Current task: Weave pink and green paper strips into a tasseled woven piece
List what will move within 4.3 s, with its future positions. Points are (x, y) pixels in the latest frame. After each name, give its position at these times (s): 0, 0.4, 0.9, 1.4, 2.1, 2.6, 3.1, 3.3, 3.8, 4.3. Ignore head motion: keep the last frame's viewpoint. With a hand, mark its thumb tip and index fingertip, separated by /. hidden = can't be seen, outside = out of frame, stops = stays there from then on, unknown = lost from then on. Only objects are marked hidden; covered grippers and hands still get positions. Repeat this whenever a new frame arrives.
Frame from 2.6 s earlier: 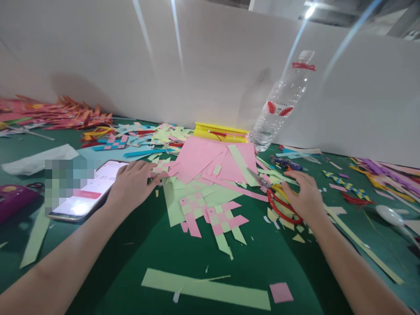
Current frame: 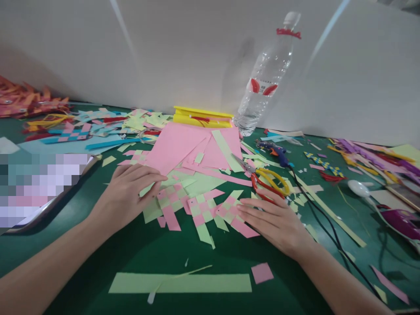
left hand: (157, 181)/(164, 181) (158, 184)/(164, 184) (188, 226)/(199, 223) (188, 247)/(202, 238) (187, 239)/(202, 227) (187, 239)/(202, 228) (186, 239)/(202, 228) (188, 237)/(202, 230) (185, 237)/(202, 229) (185, 247)/(203, 228)
right hand: (251, 218)/(235, 215) (251, 223)/(234, 218) (240, 227)/(229, 200) (237, 231)/(230, 200) (235, 245)/(221, 217) (233, 245)/(219, 216) (233, 248)/(220, 219) (232, 250)/(219, 219) (229, 248)/(216, 217) (245, 225)/(237, 201)

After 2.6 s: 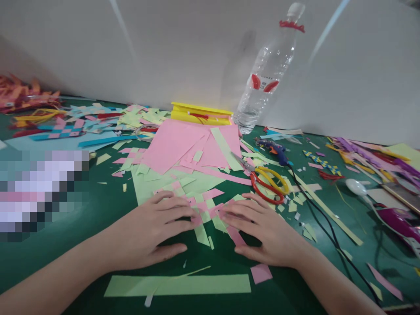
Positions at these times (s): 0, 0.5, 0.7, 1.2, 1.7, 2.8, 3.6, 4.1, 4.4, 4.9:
pink and green woven paper fish: (133, 157) (133, 157) (133, 157) (133, 157) (133, 157) (132, 159) (120, 147) (184, 188) (194, 206) (200, 206)
left hand: (185, 240)/(200, 228) (184, 240)/(201, 229) (186, 238)/(200, 230) (183, 238)/(201, 230) (183, 248)/(201, 229) (136, 159)/(132, 146) (113, 144)/(99, 121) (159, 183)/(161, 191) (176, 209)/(182, 213) (185, 214)/(189, 214)
right hand: (233, 245)/(218, 216) (232, 249)/(219, 219) (231, 251)/(218, 219) (228, 248)/(215, 217) (244, 225)/(237, 202) (244, 180)/(237, 167) (241, 186)/(232, 172) (211, 212)/(212, 187) (204, 213)/(203, 212) (214, 210)/(210, 213)

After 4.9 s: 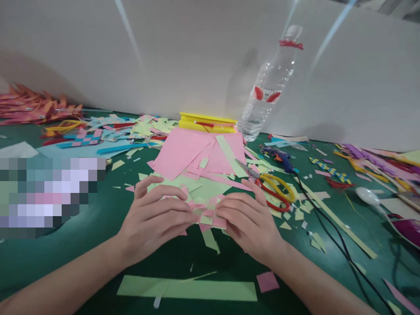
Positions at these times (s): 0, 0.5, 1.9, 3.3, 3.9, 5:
pink and green woven paper fish: (178, 204) (178, 204) (162, 196) (159, 189) stops
pink and green woven paper fish: (206, 224) (206, 224) (193, 202) (188, 204) (188, 206) (186, 208)
pink and green woven paper fish: (226, 222) (226, 222) (226, 222) (219, 211) stops
pink and green woven paper fish: (207, 210) (212, 206) (257, 174) (255, 198) stops
left hand: (192, 218)/(196, 218) (189, 213)/(189, 210) (177, 205)/(187, 193) (187, 224)/(204, 214) (191, 231)/(206, 216) (193, 235)/(205, 221)
right hand: (220, 215)/(216, 217) (232, 203)/(227, 206) (264, 169)/(264, 167) (228, 229)/(221, 197) (222, 234)/(215, 207) (221, 231)/(219, 233)

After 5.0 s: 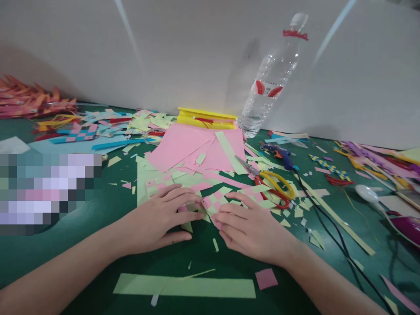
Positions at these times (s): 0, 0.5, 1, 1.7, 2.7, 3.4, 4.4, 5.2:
pink and green woven paper fish: (156, 187) (156, 187) (156, 187) (144, 186) (141, 184) stops
pink and green woven paper fish: (184, 206) (184, 206) (183, 207) (172, 195) (169, 195) (167, 195) (169, 198) (172, 192)
pink and green woven paper fish: (215, 207) (215, 208) (212, 211) (202, 211) (199, 211) stops
dark blue hot glue gun: (280, 153) (280, 153) (280, 153) (280, 153) (280, 153) (288, 142) (238, 188) (238, 188)
left hand: (191, 233)/(204, 218) (191, 233)/(203, 218) (191, 233)/(206, 218) (188, 220)/(187, 224) (182, 209)/(189, 214) (178, 204)/(184, 207) (175, 197)/(179, 199) (190, 223)/(186, 226)
right hand: (219, 228)/(218, 230) (215, 231)/(215, 235) (214, 234)/(207, 220) (204, 260)/(194, 219) (281, 161)/(294, 159) (285, 152)/(299, 146) (256, 201)/(252, 178) (257, 200)/(252, 179)

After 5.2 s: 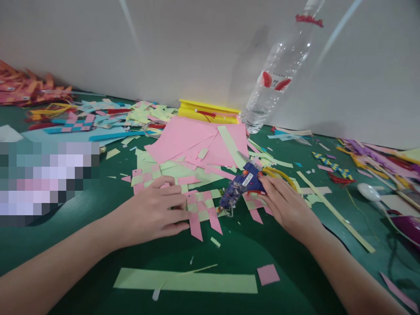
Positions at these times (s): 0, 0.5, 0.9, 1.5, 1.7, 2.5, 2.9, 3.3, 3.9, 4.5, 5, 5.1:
pink and green woven paper fish: (253, 200) (253, 200) (253, 200) (253, 200) (253, 200) (259, 196) (260, 197) (266, 211) (240, 227) (232, 225) stops
dark blue hot glue gun: (242, 184) (243, 184) (253, 176) (292, 147) (285, 145) stops
left hand: (193, 218)/(188, 221) (191, 219)/(188, 222) (190, 221)/(193, 222) (186, 216)/(188, 220) (186, 216)/(188, 220) (187, 215)/(190, 219) (188, 216)/(190, 219) (188, 216)/(187, 219) (189, 219)/(191, 222) (187, 224)/(194, 226) stops
right hand: (261, 197)/(257, 175) (261, 198)/(258, 175) (263, 193)/(272, 166) (290, 154)/(299, 155) (283, 149)/(293, 153) (259, 192)/(258, 183) (259, 196)/(259, 185) (267, 197)/(270, 200) (239, 208)/(237, 204) (235, 209)/(233, 204) (230, 247)/(225, 231) (232, 257)/(228, 233)

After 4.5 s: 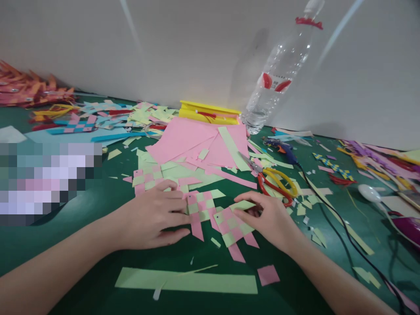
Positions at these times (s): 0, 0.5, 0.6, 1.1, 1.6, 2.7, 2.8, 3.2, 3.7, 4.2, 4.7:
right hand: (235, 210)/(233, 204) (230, 248)/(225, 232) (232, 257)/(229, 233) (241, 252)/(240, 224) (235, 239)/(237, 230) (226, 244)/(221, 233) (226, 244)/(221, 233) (225, 245)/(219, 231) (223, 246)/(218, 230) (215, 235)/(224, 237) (219, 229)/(220, 234)

